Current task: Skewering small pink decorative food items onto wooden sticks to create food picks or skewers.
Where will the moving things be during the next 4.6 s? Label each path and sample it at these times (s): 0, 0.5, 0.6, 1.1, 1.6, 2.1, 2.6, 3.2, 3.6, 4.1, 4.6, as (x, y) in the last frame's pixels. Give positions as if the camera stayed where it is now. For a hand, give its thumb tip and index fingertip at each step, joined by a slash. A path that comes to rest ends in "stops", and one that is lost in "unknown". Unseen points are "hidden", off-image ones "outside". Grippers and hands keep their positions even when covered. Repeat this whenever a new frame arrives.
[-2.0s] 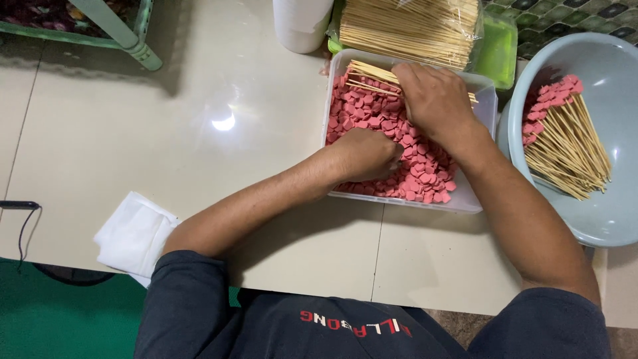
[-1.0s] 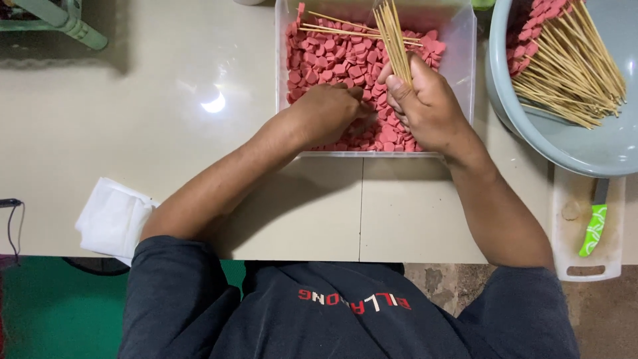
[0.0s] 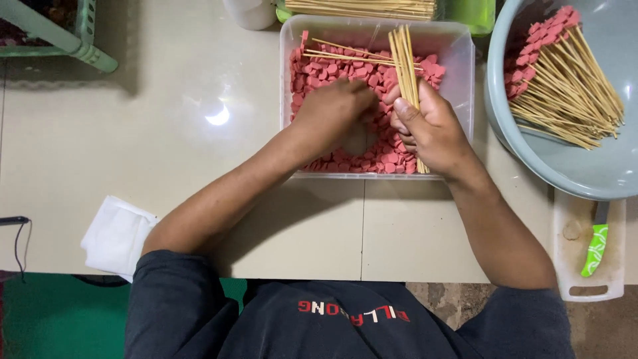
small pink food slice: hidden (369, 51) (371, 50) (369, 44) (369, 42) (368, 42) (369, 43) (370, 44) (375, 47) (380, 47) (380, 44)
left hand: (367, 119)/(368, 106) (370, 57)/(373, 39) (373, 55)/(377, 45) (371, 50)/(371, 34) (370, 50)/(370, 36) (370, 52)/(369, 37) (372, 52)/(371, 40) (373, 55)/(370, 40) (374, 60)/(374, 39) (371, 60)/(378, 39) (372, 59)/(381, 41)
right hand: (399, 99)/(387, 97) (397, 99)/(397, 99) (397, 100)/(397, 93) (397, 104)/(404, 91) (401, 99)/(398, 72) (400, 101)/(399, 83) (399, 101)/(399, 83) (399, 101)/(401, 86) (400, 100)/(399, 79) (402, 98)/(404, 80) (403, 98)/(411, 86)

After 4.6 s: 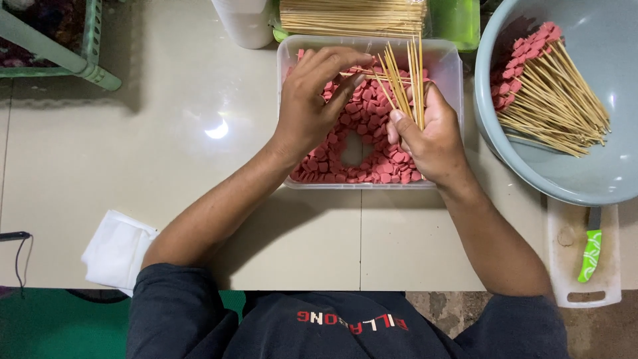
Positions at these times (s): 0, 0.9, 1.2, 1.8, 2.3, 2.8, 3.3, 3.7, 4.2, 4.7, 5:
bundle of wooden skewers: (411, 104) (412, 103) (410, 98) (359, 50) (361, 55) (378, 41) (390, 91) (396, 103) (391, 107) (396, 104) (401, 102)
left hand: (363, 77)/(370, 60) (361, 104)/(368, 92) (365, 152)/(367, 145) (360, 152)/(359, 147) (359, 152)/(361, 145) (356, 152)/(359, 145) (357, 148)/(353, 141) (348, 136)/(357, 129) (337, 140)/(342, 136) (348, 148)/(362, 133) (368, 88)/(375, 71)
right hand: (394, 111)/(401, 100) (396, 107)/(398, 98) (396, 100)/(390, 100) (349, 63)/(341, 55) (355, 59)/(344, 50) (380, 49)/(366, 35) (375, 93)/(363, 96) (386, 107)/(375, 108) (384, 112)/(372, 115) (388, 108)/(373, 109) (390, 108)/(377, 102)

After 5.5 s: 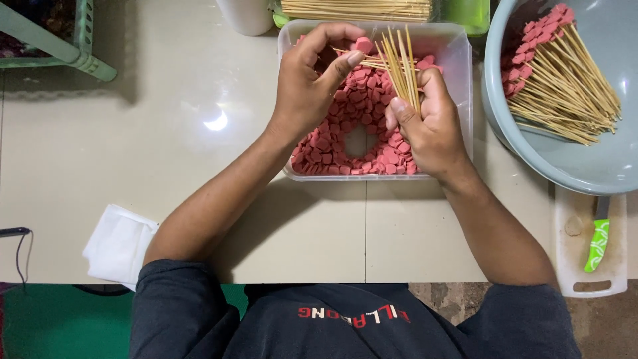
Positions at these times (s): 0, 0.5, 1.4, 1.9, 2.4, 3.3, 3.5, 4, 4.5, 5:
left hand: (360, 50)/(362, 34) (361, 50)/(362, 43) (366, 57)/(365, 40) (367, 56)/(366, 43) (367, 55)/(365, 45) (369, 60)/(368, 50) (368, 62)/(368, 52) (367, 62)/(371, 52) (368, 64)/(374, 51) (373, 65)/(378, 48)

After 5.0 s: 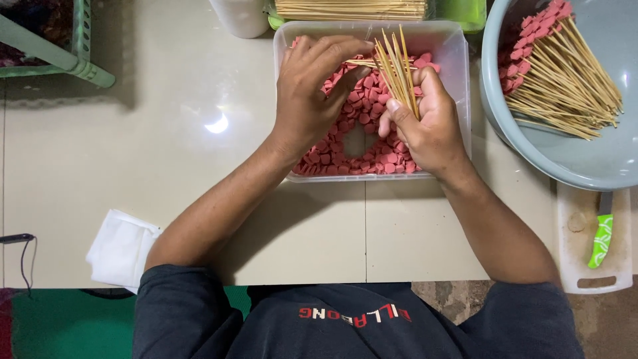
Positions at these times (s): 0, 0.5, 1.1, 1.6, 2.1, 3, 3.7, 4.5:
bundle of wooden skewers: (405, 92) (405, 90) (397, 77) (363, 29) (364, 21) outside (396, 92) (388, 93)
left hand: (367, 66)/(370, 48) (353, 58)/(369, 46) (368, 143)/(371, 131) (366, 139)/(367, 127) (365, 133)/(358, 132) (364, 141)/(359, 136) (348, 117)/(354, 108) (342, 122)/(351, 120)
right hand: (389, 100)/(397, 95) (388, 98)/(398, 91) (387, 78)/(383, 75) (348, 42)/(338, 33) (357, 19)/(348, 15) (402, 7)/outside (383, 99)/(378, 101) (380, 101)/(375, 104)

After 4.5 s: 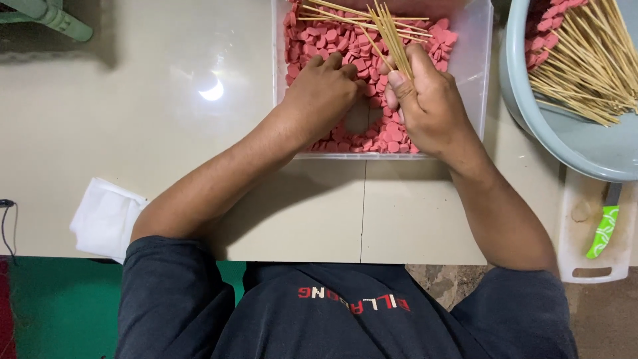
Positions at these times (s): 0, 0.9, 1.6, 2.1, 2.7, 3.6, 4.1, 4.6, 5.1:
bundle of wooden skewers: (402, 62) (415, 54) (416, 54) (414, 55) (417, 56) (418, 55) (420, 53) (417, 56) (418, 58)
small pink food slice: hidden hidden (369, 2) (370, 0) outside outside (383, 1) (375, 7) (375, 10)
single wooden skewer: (385, 61) (396, 49) (398, 52) (399, 54) (400, 53) (402, 52) (407, 53) (402, 57) (401, 59)
left hand: (346, 94)/(356, 92) (378, 52)/(377, 51) (369, 9)/outside (367, 9)/outside (366, 9)/outside (373, 16)/outside (357, 21)/outside (363, 3)/outside (374, 16)/outside
right hand: (392, 70)/(386, 74) (402, 62)/(402, 52) (403, 64)/(404, 55) (403, 65)/(402, 53) (402, 64)/(403, 56) (405, 62)/(404, 51) (409, 60)/(409, 51) (404, 65)/(406, 55) (402, 67)/(404, 60)

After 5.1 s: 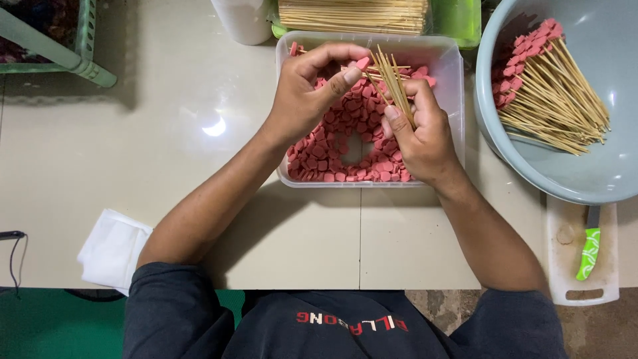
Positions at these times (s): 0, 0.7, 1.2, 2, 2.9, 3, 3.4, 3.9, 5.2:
bundle of wooden skewers: (400, 100) (398, 99) (410, 95) (351, 54) (355, 65) (354, 64) (380, 30) (399, 91) (402, 94)
left hand: (361, 69)/(370, 55) (363, 72)/(369, 59) (369, 145)/(375, 138) (356, 156)/(358, 146) (357, 154)/(359, 145) (356, 154)/(357, 147) (358, 147)/(354, 145) (344, 136)/(347, 138) (359, 147)/(360, 147)
right hand: (387, 107)/(389, 101) (387, 107)/(388, 99) (402, 97)/(392, 95) (340, 66)/(338, 58) (349, 70)/(339, 57) (350, 68)/(340, 56) (371, 30)/(372, 32) (393, 98)/(386, 103) (395, 102)/(385, 99)

